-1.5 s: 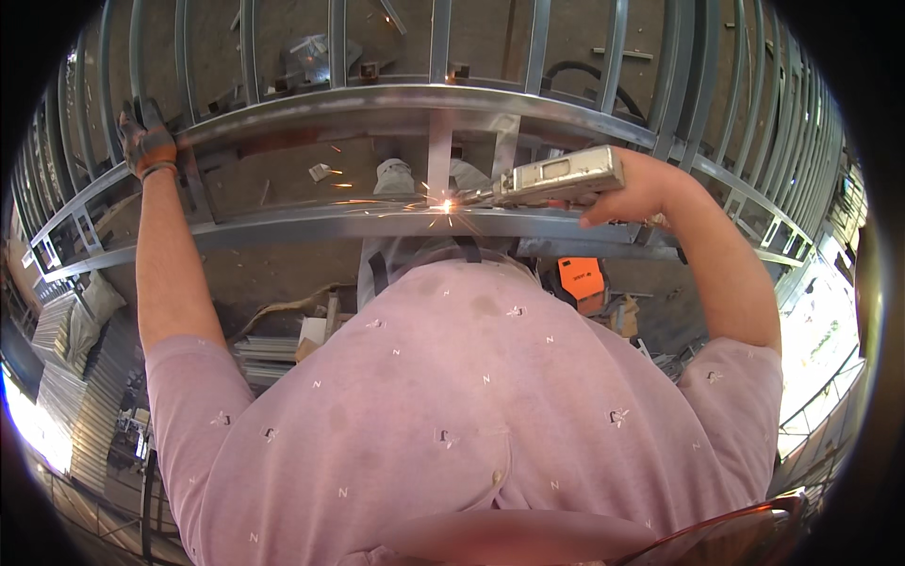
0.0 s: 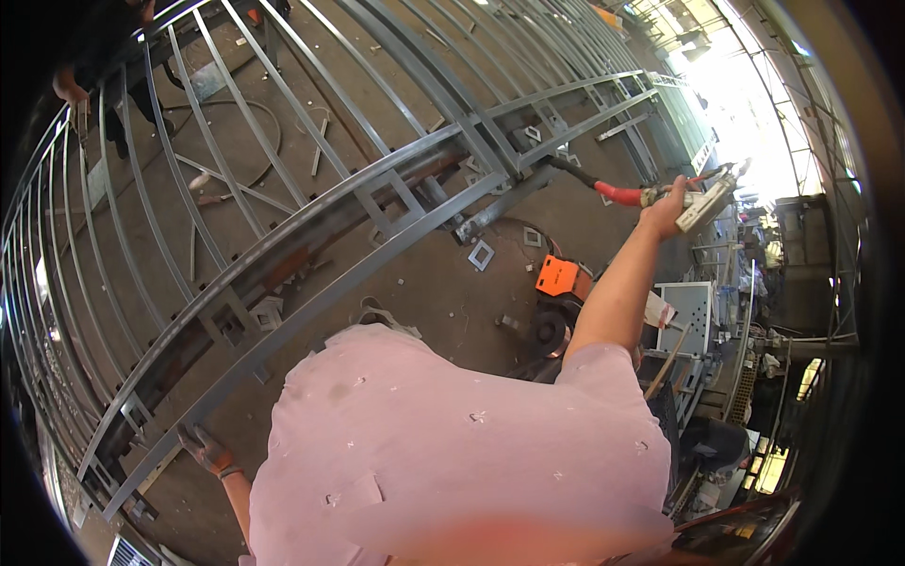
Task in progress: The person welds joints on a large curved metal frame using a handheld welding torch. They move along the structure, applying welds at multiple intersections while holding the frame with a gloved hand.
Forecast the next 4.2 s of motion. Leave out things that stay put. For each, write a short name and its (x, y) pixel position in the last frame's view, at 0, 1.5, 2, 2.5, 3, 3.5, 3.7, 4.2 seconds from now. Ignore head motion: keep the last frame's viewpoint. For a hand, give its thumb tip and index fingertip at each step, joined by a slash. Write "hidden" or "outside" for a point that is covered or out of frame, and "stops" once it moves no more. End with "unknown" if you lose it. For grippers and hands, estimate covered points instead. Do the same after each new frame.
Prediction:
silver handheld welding torch: (704, 202) (699, 179) (708, 165) (330, 35) (245, 187) (250, 199) stops
left hand: (191, 424)/(174, 422) (231, 423)/(199, 423) (218, 404)/(189, 403) (180, 395)/(165, 400) (181, 416)/(172, 414) stops
right hand: (680, 175)/(682, 180) (681, 178)/(678, 181) (674, 170)/(668, 161) (368, 86)/(349, 59) (271, 195)/(263, 193) (271, 204)/(264, 206) stops

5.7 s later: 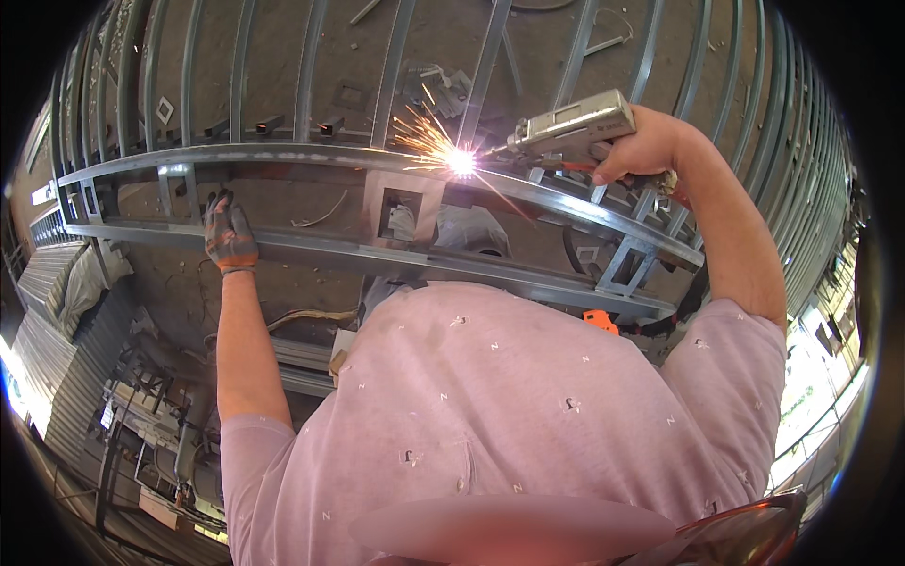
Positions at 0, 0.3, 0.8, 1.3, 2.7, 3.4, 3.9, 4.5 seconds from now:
silver handheld welding torch: (573, 129) (593, 117) (488, 96) (489, 97) (491, 101) (501, 101) (500, 41) (404, 85)
right hand: (600, 183)/(584, 148) (609, 171)/(592, 137) (509, 156)/(493, 132) (512, 150)/(492, 125) (518, 152)/(510, 132) (528, 153)/(512, 127) (514, 110)/(500, 86) (421, 138)/(405, 118)

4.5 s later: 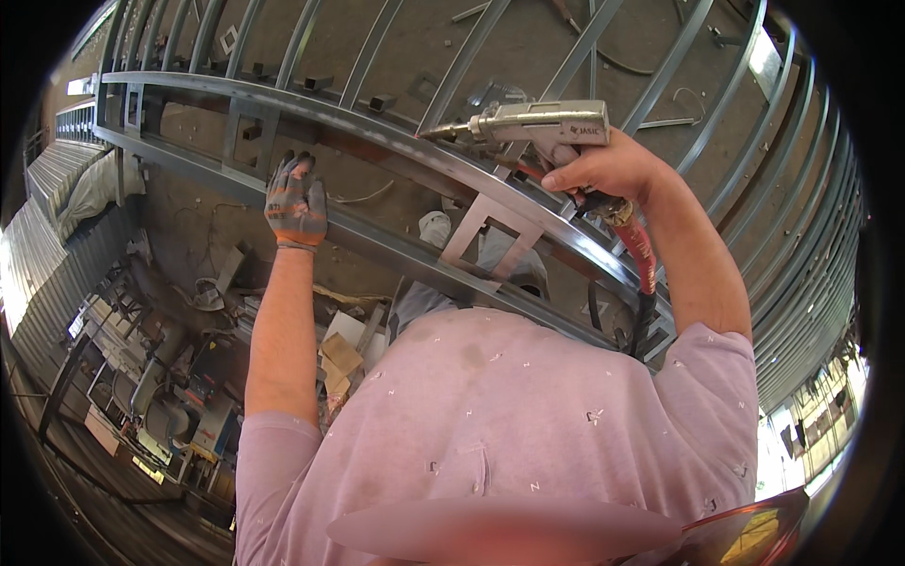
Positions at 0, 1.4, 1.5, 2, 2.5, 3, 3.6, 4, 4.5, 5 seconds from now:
silver handheld welding torch: (544, 126) (545, 131) (545, 131) (551, 132) (555, 132) (626, 45) (468, 76) (472, 79) (471, 81) (480, 83)
left hand: (314, 178)/(309, 163) (312, 178)/(310, 160) (312, 178)/(309, 160) (312, 177)/(310, 160) (314, 180)/(311, 163) (331, 182)/(322, 168) (342, 194)/(329, 187) stops
right hand: (547, 186)/(531, 155) (551, 191)/(538, 164) (553, 191)/(539, 163) (558, 193)/(547, 166) (563, 193)/(551, 166) (597, 128)/(593, 101) (472, 137)/(470, 117) (476, 140)/(470, 122) (478, 144)/(474, 126) (486, 146)/(480, 126)

